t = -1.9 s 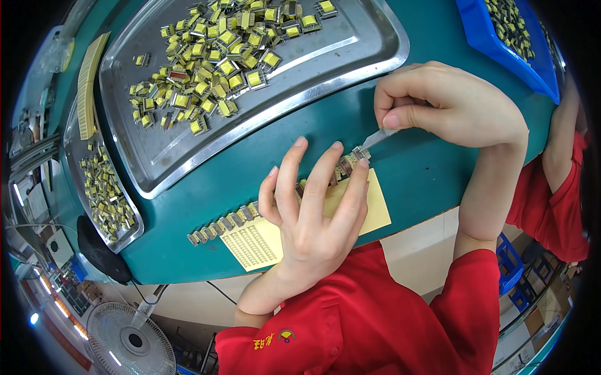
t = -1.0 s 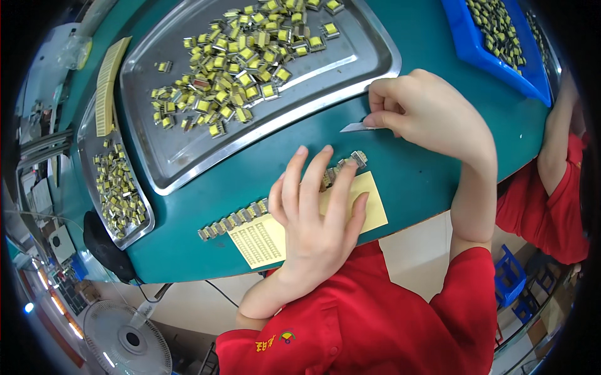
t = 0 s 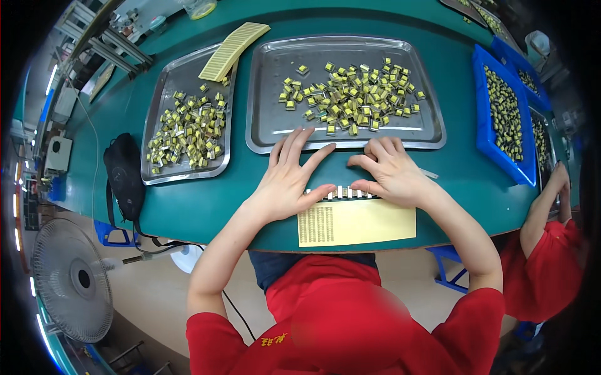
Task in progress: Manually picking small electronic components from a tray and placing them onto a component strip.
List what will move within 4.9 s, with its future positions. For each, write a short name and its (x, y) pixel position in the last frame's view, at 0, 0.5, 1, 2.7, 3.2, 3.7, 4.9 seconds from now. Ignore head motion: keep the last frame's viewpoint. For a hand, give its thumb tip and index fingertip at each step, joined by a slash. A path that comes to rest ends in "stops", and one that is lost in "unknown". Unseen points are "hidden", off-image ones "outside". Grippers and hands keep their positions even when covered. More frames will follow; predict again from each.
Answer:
row of small yellow components: (344, 192) (344, 192) (344, 192) (344, 192) (344, 192) (344, 192) (325, 172)
left hand: (332, 188)/(331, 145) (267, 207)/(277, 212) (95, 363)/(70, 338) unknown
right hand: (355, 187)/(354, 162) (322, 184)/(322, 163) (483, 214)/(512, 233) unknown

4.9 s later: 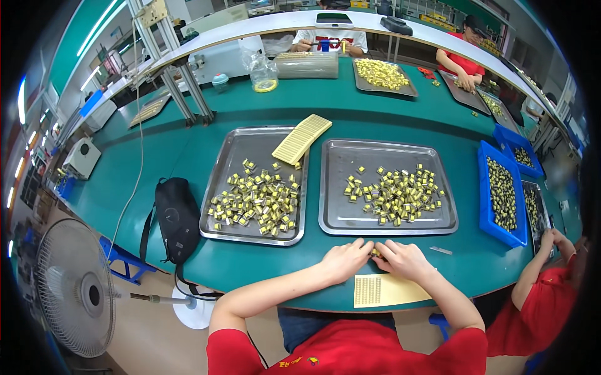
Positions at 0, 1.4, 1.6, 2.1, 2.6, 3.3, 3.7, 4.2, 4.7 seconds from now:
row of small yellow components: (374, 251) (310, 226) (272, 189) hidden hidden hidden hidden hidden hidden
stack of yellow label sheets: (301, 138) (301, 138) (301, 138) (301, 138) (302, 140) (347, 127) (350, 126) stops
left hand: (368, 257)/(368, 245) (306, 228)/(306, 219) (268, 197)/(266, 185) (242, 183)/(237, 178) (243, 180)/(234, 178) (239, 194)/(234, 187) (271, 197)/(269, 186) (341, 191)/(343, 176) (334, 214)/(338, 201)
right hand: (376, 259)/(380, 246) (313, 233)/(314, 219) (276, 198)/(278, 186) (258, 177)/(261, 169) (304, 145)/(293, 134) (342, 132)/(344, 119) (352, 133)/(351, 132) (347, 172)/(345, 171) (354, 203)/(350, 199)

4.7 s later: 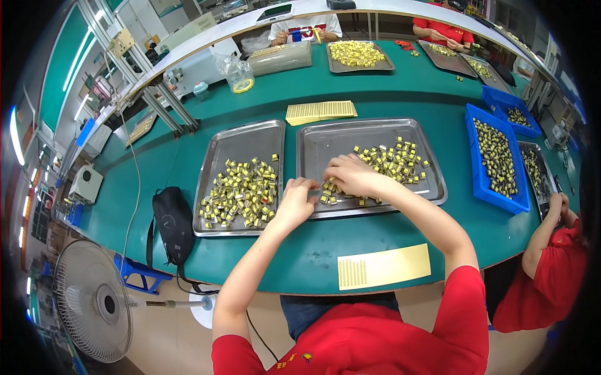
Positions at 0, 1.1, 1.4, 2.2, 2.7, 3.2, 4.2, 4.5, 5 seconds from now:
small yellow component: hidden (326, 238) (326, 243) (328, 249) (333, 249) stops
small yellow component: hidden (345, 236) (343, 242) (336, 249) (341, 248) stops
small yellow component: hidden hidden hidden hidden hidden (330, 208) (338, 237) (345, 244) (350, 246)
small yellow component: hidden hidden hidden hidden hidden (345, 200) (362, 236) (360, 243) (356, 246)
left hand: (315, 199)/(318, 186) (326, 243)/(332, 228) (328, 250)/(329, 236) (327, 257)/(327, 244) (327, 205)/(318, 194) (331, 213)/(327, 203) (339, 248)/(342, 232) (344, 254)/(351, 238) (344, 259)/(346, 245)
right hand: (334, 186)/(330, 182) (348, 240)/(340, 228) (347, 247)/(342, 233) (339, 258)/(338, 244) (346, 200)/(344, 187) (347, 207)/(347, 196) (361, 248)/(360, 233) (361, 253)/(361, 239) (355, 256)/(353, 242)

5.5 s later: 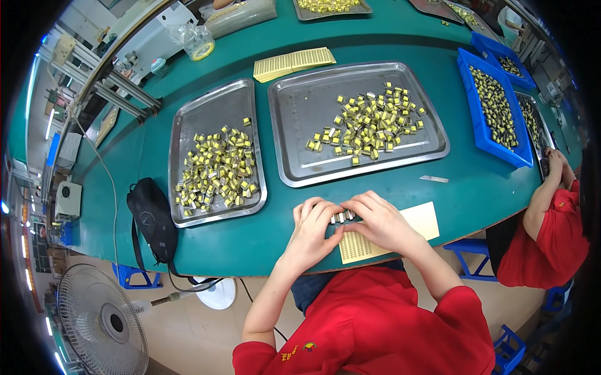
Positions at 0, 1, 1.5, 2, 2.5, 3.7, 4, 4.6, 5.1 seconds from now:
small yellow component: hidden (331, 165) (368, 189) (370, 196) (369, 196) (371, 211) (365, 214) stops
small yellow component: hidden (343, 158) (375, 182) (376, 197) (380, 196) (369, 211) (367, 212) (361, 214) (361, 214)
left hand: (340, 228)/(340, 210) (324, 169)/(323, 156) (349, 185)/(355, 177) (356, 194)/(363, 184) (355, 199)/(357, 188) (355, 223)/(359, 205) (348, 223)/(352, 201) unknown
right hand: (350, 225)/(347, 206) (341, 166)/(347, 151) (377, 186)/(372, 172) (380, 203)/(375, 188) (381, 200)/(378, 188) (366, 218)/(361, 203) (367, 219)/(362, 201) (360, 223)/(355, 210) (360, 223)/(357, 209)

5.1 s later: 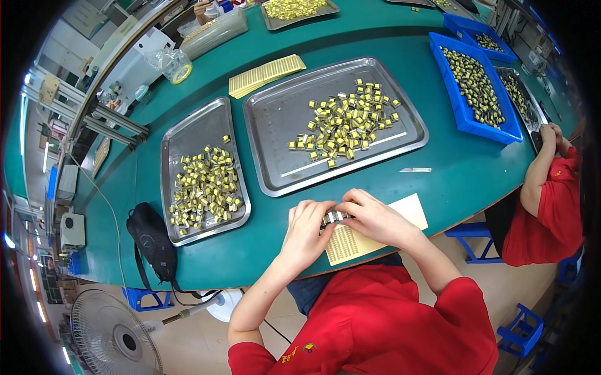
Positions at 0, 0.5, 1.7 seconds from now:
right hand: (345, 223)/(340, 210) (346, 224)/(340, 209) (341, 162)/(333, 156)

